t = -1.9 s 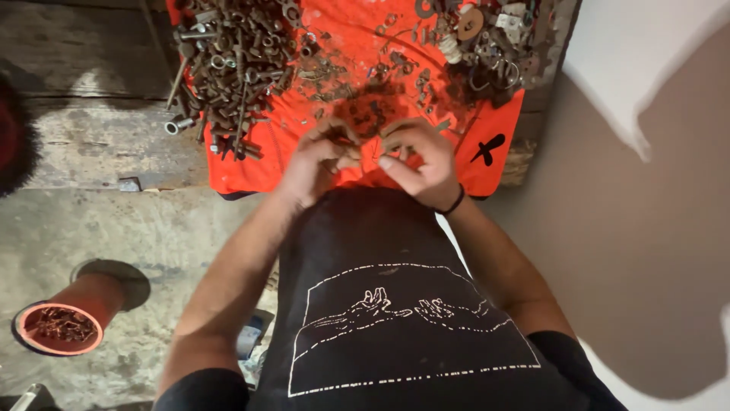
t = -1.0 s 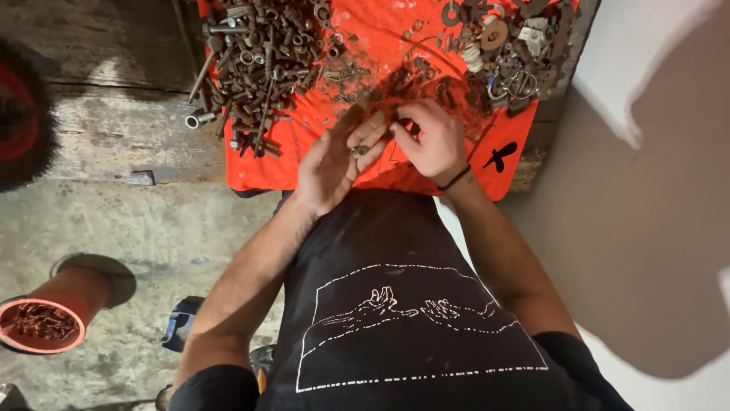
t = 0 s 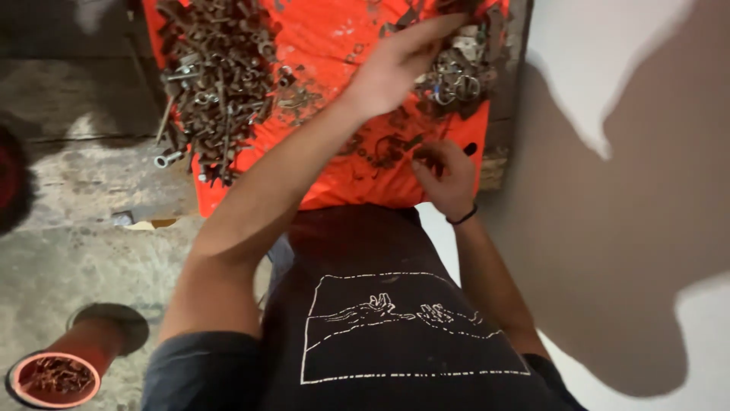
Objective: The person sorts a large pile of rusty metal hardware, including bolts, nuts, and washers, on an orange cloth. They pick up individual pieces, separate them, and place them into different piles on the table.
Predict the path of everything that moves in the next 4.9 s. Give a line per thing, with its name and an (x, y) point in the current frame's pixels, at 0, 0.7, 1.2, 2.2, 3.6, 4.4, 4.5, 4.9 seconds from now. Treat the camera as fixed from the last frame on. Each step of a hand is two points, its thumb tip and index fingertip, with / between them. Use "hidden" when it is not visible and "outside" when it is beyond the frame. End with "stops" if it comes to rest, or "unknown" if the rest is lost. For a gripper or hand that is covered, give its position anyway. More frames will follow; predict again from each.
left hand: (426, 63)/(454, 22) (320, 166)/(340, 161) (329, 181)/(344, 177) (322, 198)/(345, 166) (315, 167)/(349, 162) (335, 182)/(351, 169) (334, 183)/(349, 169) (250, 118)/(250, 109)
right hand: (415, 162)/(421, 151) (329, 178)/(338, 167) (443, 362)/(434, 349) (365, 141)/(362, 134) (337, 185)/(336, 175) (371, 163)/(373, 157) (394, 140)/(397, 134) (436, 120)/(444, 114)

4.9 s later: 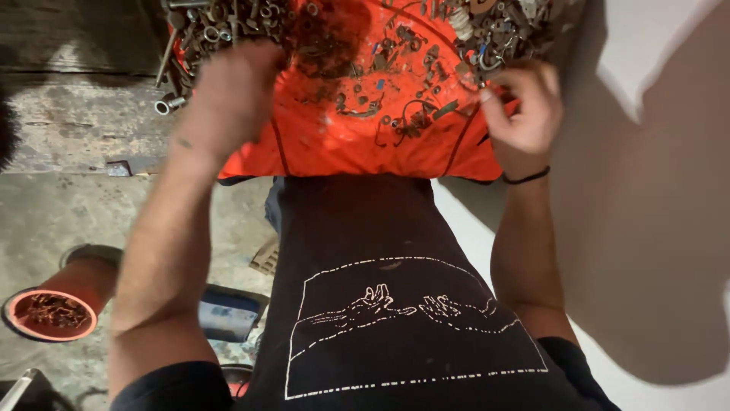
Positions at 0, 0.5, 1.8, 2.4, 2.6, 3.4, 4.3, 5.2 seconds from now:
small rusty bolt with nut: hidden hidden (436, 144) (451, 135) (450, 140) hidden hidden hidden
right hand: (483, 94)/(495, 88) (394, 136)/(404, 119) (443, 147)/(444, 137) (451, 143)/(468, 134) (448, 152)/(464, 142) (466, 117)/(471, 94) (393, 120)/(401, 101) (383, 63)/(387, 56)

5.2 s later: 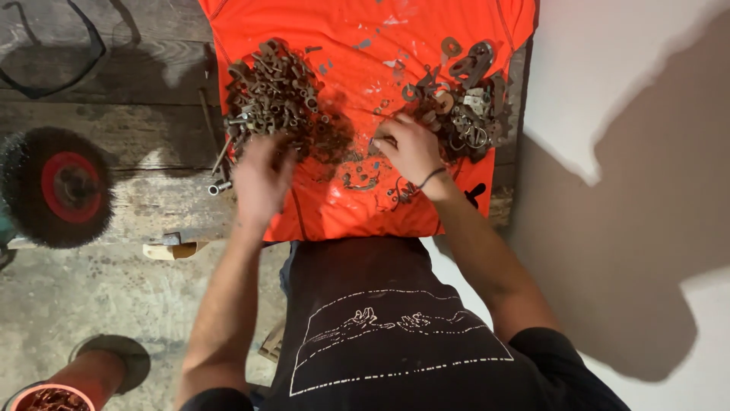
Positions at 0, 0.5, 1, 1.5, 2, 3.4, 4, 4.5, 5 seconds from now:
small rusty bolt with washer: hidden hidden hidden hidden hidden hidden (410, 183) (400, 170) (388, 170)
left hand: (291, 152)/(288, 135) (383, 213)/(377, 200) (384, 210)/(382, 201) (278, 121)/(270, 111) (306, 175)/(303, 163) (395, 152)/(397, 144) (403, 185)/(403, 179) (392, 174)/(395, 167) (381, 171)/(385, 174)
right hand: (377, 142)/(380, 137) (395, 196)/(392, 192) (396, 207)/(396, 198) (407, 161)/(406, 153) (385, 125)/(391, 121) (440, 187)/(445, 179) (410, 189)/(415, 176) (433, 169)/(437, 156) (396, 172)/(396, 152)

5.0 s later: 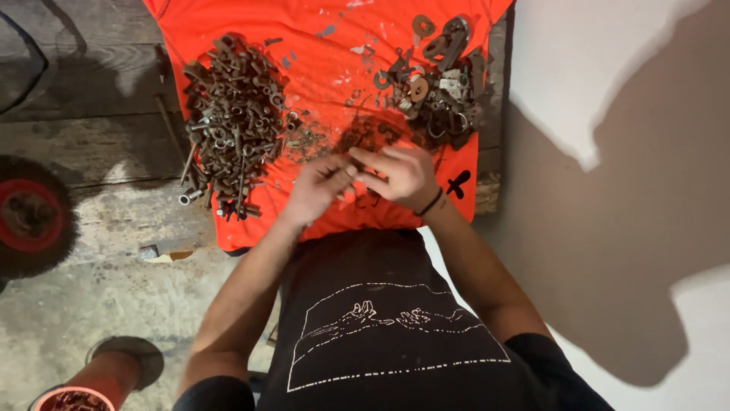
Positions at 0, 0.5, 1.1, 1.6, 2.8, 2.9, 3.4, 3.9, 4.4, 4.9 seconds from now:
small rusty screw: hidden hidden hidden hidden hidden hidden hidden (319, 214) (296, 206) (310, 194)
left hand: (349, 169)/(355, 171) (232, 132)/(230, 108) (259, 136)/(260, 124) (269, 156)/(260, 126) (330, 150)/(330, 144) (331, 154)/(327, 145) (324, 178)/(321, 170) (318, 220)/(321, 210) (291, 207)/(297, 201) (303, 201)/(311, 194)
right hand: (362, 169)/(360, 148) (370, 134)/(377, 131) (350, 112)/(349, 105) (326, 120)/(329, 114) (372, 187)/(369, 180) (372, 172)/(371, 165) (351, 134)/(352, 128) (355, 123)/(358, 119) (382, 167)/(387, 162) (430, 198)/(436, 188)

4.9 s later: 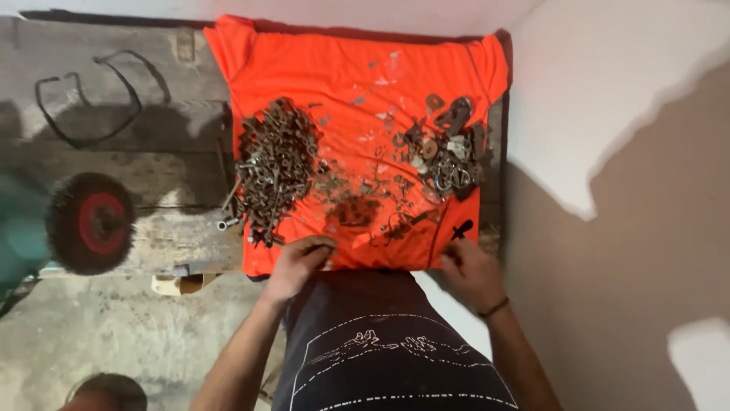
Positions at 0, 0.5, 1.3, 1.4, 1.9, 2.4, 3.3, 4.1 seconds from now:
small rusty screw: (332, 247) (375, 240) hidden hidden hidden hidden hidden hidden
left hand: (326, 253)/(333, 247) (371, 241)/(379, 240) (317, 201)/(320, 198) (287, 184)/(289, 183) (272, 156)/(276, 148) (336, 229)/(335, 206) (330, 212)/(335, 206) (344, 239)/(347, 221)
right hand: (442, 259)/(447, 251) (377, 241)/(385, 239) (409, 195)/(410, 192) (412, 191)/(412, 186) (407, 188)/(410, 184) (371, 207)/(373, 204) (394, 237)/(397, 228) (427, 180)/(432, 173)

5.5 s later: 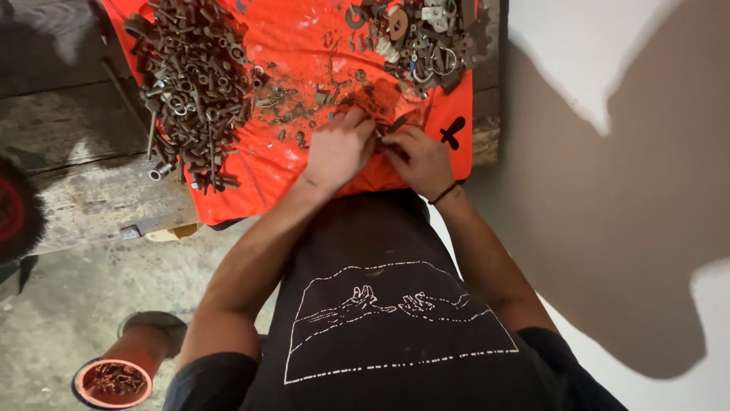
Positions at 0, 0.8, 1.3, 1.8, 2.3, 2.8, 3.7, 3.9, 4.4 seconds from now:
small dark screw: hidden hidden hidden hidden (357, 178) (328, 164) (320, 171) hidden hidden
left hand: (371, 138)/(370, 130) (363, 146)/(361, 129) (340, 118)/(345, 115) (416, 61)/(415, 31) (351, 184)/(358, 177) (323, 166)/(337, 162) (314, 174)/(322, 170) (225, 136)/(225, 132) (163, 79)/(149, 72)
right hand: (387, 151)/(385, 139) (382, 148)/(383, 137) (376, 142)/(375, 134) (389, 152)/(396, 139) (368, 175)/(371, 162) (385, 114)/(388, 109) (320, 181)/(325, 166) (346, 160)/(351, 143) (378, 136)/(383, 129)

